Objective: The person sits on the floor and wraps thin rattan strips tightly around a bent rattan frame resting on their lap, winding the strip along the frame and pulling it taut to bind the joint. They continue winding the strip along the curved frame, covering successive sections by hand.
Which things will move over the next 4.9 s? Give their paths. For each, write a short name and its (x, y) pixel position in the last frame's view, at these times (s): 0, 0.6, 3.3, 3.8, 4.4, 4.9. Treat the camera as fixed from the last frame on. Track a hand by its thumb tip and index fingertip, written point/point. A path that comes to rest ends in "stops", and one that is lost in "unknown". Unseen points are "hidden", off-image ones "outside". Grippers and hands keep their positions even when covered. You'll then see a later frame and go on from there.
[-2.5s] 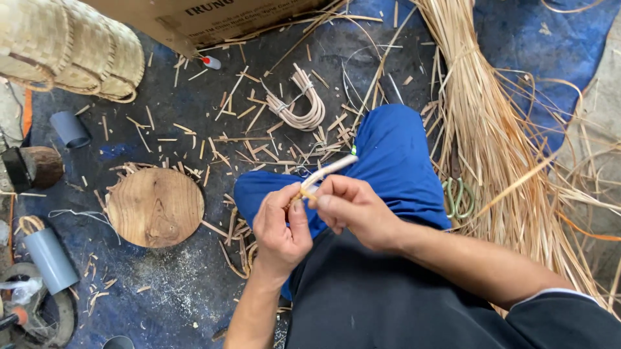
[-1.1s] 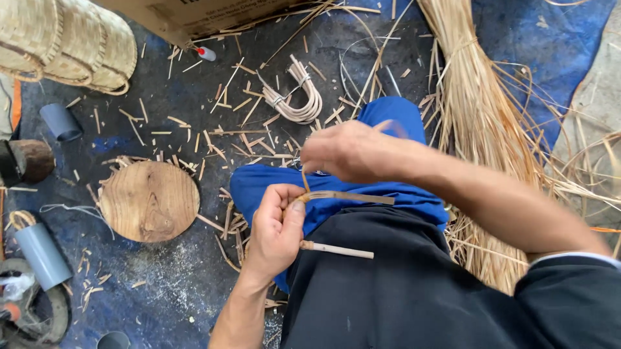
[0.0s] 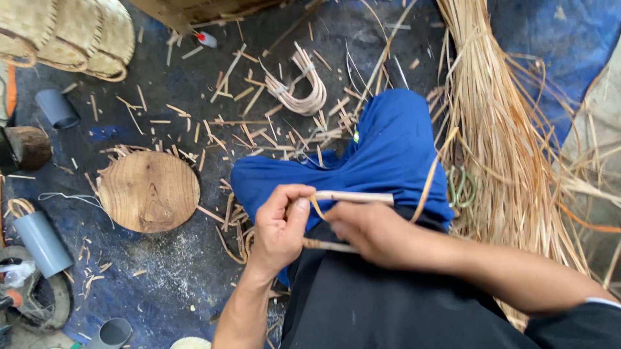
U-shaped rattan frame: (303, 215) (303, 218) (189, 184) (337, 191) (343, 210) (341, 214)
long thin rattan strip: (429, 182) (429, 182) (441, 61) (496, 103) (382, 92) (388, 111)
left hand: (305, 201)/(311, 192) (309, 202)/(312, 196) (230, 204)/(225, 196) (338, 199)/(336, 191) (355, 218)/(352, 210) (352, 225)/(352, 218)
right hand: (335, 231)/(329, 223) (344, 243)/(335, 231) (605, 129)/(592, 138) (459, 164)/(458, 163) (354, 197)/(356, 194) (360, 183)/(363, 187)

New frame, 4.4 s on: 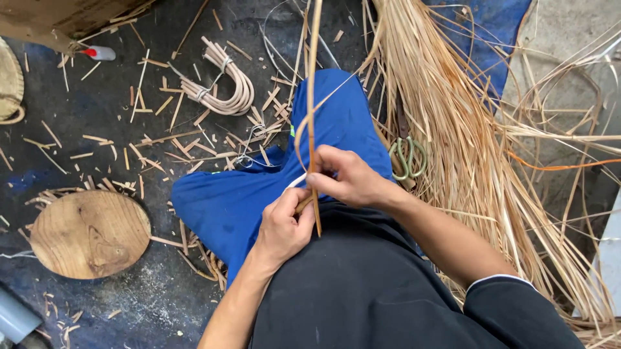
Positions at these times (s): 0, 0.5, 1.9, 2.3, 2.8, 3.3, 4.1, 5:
U-shaped rattan frame: (301, 197) (300, 201) (307, 203) (307, 205) (307, 204) (306, 203) (307, 200) (314, 190)
long thin rattan strip: (314, 58) (326, 79) (370, 99) (369, 100) (338, 39) (336, 47) (337, 41) (345, 51)
left hand: (314, 202)/(309, 195) (313, 211)/(311, 203) (318, 211)/(317, 199) (317, 211)/(316, 199) (315, 210)/(315, 196) (317, 209)/(313, 195) (317, 204)/(316, 192) (322, 203)/(321, 190)
right hand: (310, 180)/(313, 176) (314, 163)/(320, 166) (345, 147)/(350, 152) (344, 149)/(349, 154) (340, 165)/(348, 163) (344, 165)/(353, 166) (341, 175)/(343, 182) (315, 234)/(321, 218)

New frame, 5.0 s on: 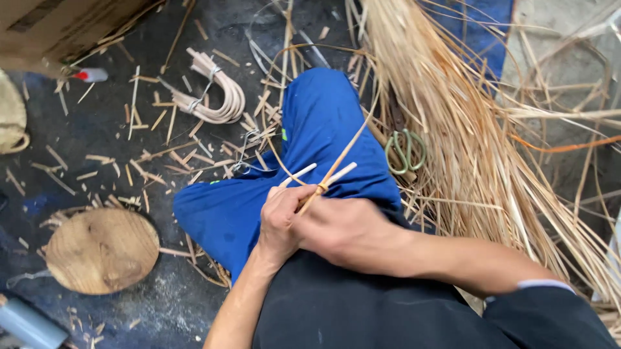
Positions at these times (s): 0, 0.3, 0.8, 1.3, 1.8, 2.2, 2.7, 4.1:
U-shaped rattan frame: (306, 191) (305, 187) (304, 183) (305, 181) (305, 179) (305, 177) (310, 181) (306, 194)
long thin rattan strip: (320, 47) (358, 116) (323, 156) (295, 216) (284, 260) (277, 253) (258, 289) (141, 238)
left hand: (315, 203)/(312, 190) (311, 200)/(307, 185) (310, 192)/(306, 180) (311, 189)/(307, 177) (309, 191)/(305, 175) (310, 190)/(306, 177) (315, 192)/(310, 179) (315, 201)/(311, 193)
right hand: (308, 236)/(313, 219) (290, 249)/(280, 232) (266, 296)/(266, 285) (264, 308)/(265, 292) (300, 248)/(299, 230) (268, 311)/(265, 301) (289, 269)/(289, 253) (326, 193)/(330, 206)

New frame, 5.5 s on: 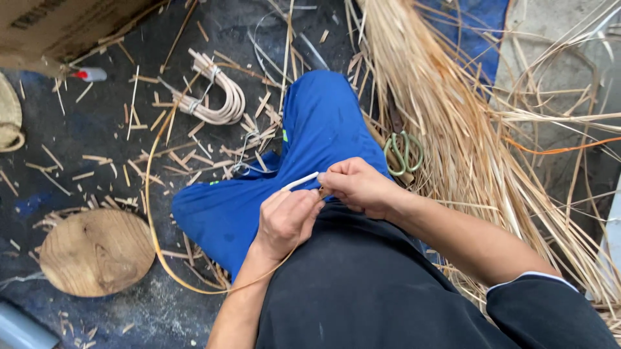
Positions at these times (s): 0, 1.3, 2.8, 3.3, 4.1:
U-shaped rattan frame: (306, 191) (297, 200) (307, 211) (302, 208) (288, 215)
long thin rattan strip: (153, 233) (139, 244) (100, 190) (157, 235) (101, 275)
left hand: (322, 203)/(318, 196) (293, 206)/(294, 189) (304, 210)/(305, 199) (292, 204)/(299, 199) (313, 217)/(301, 229)
right hand: (320, 176)/(328, 193) (315, 202)/(315, 199) (313, 207)/(323, 223) (314, 219)/(316, 218) (322, 217)/(311, 218)

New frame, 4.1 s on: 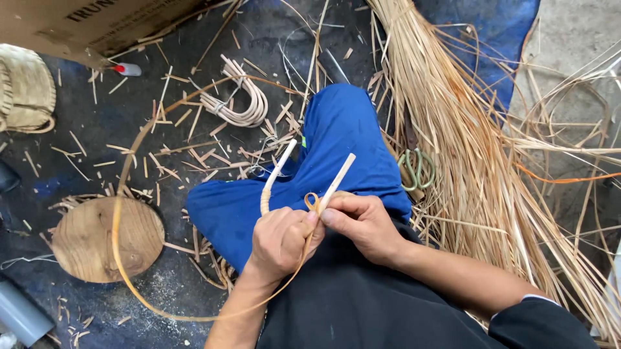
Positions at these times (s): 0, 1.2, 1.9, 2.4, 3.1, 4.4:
U-shaped rattan frame: (296, 208) (288, 255) (289, 238) (285, 251) (254, 290) (265, 283)
long thin rattan strip: (118, 242) (338, 303) (347, 132) (353, 159) (398, 157) (284, 243)
left hand: (320, 212)/(308, 220) (257, 247)/(264, 242) (257, 230)/(267, 229) (259, 247)/(270, 241) (240, 312)/(240, 300) (210, 272)/(207, 260)
right hand: (327, 215)/(317, 216) (316, 236)/(326, 225) (323, 220)/(295, 185) (302, 244)/(320, 230) (274, 298)/(302, 269) (329, 273)/(334, 226)

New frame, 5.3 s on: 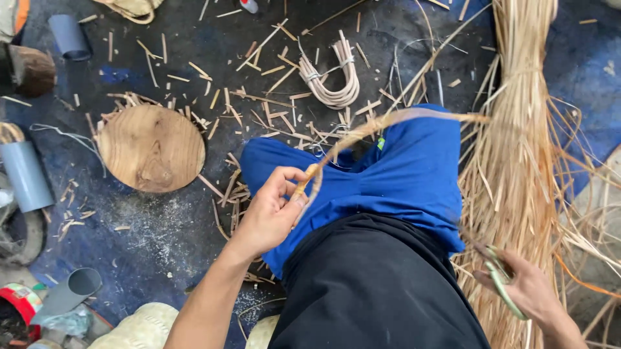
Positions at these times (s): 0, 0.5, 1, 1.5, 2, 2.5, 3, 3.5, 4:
U-shaped rattan frame: (310, 182) (317, 198) (308, 202) (204, 238) hidden hidden hidden hidden hidden
long thin rattan strip: (427, 113) (421, 111) (391, 130) (265, 155) (300, 114) (381, 142) (402, 121) (405, 67) (395, 74)
green-handled scissors: (497, 271) (382, 220) (376, 223) (499, 204) hidden hidden hidden (447, 232) (447, 232)
tied bundle of U-shaped rattan pieces: (331, 78) (331, 78) (331, 78) (331, 78) (331, 78) (331, 78) (307, 98) (304, 140) (311, 155)
left hand: (305, 198)/(306, 181) (308, 205)/(313, 185) (310, 201)/(312, 198) (179, 224)/(178, 223) (215, 211)/(218, 211) (308, 138)/(307, 121) (314, 132)/(309, 125) (321, 181)/(318, 168) (318, 200)/(319, 178)
right hand: (471, 271)/(487, 258) (384, 249)/(407, 214) (385, 247)/(404, 219) (482, 220)/(509, 219) (412, 188)/(411, 169) (396, 209)/(396, 199) (394, 195)/(394, 190) (346, 165)/(347, 152) (339, 175)/(332, 170)

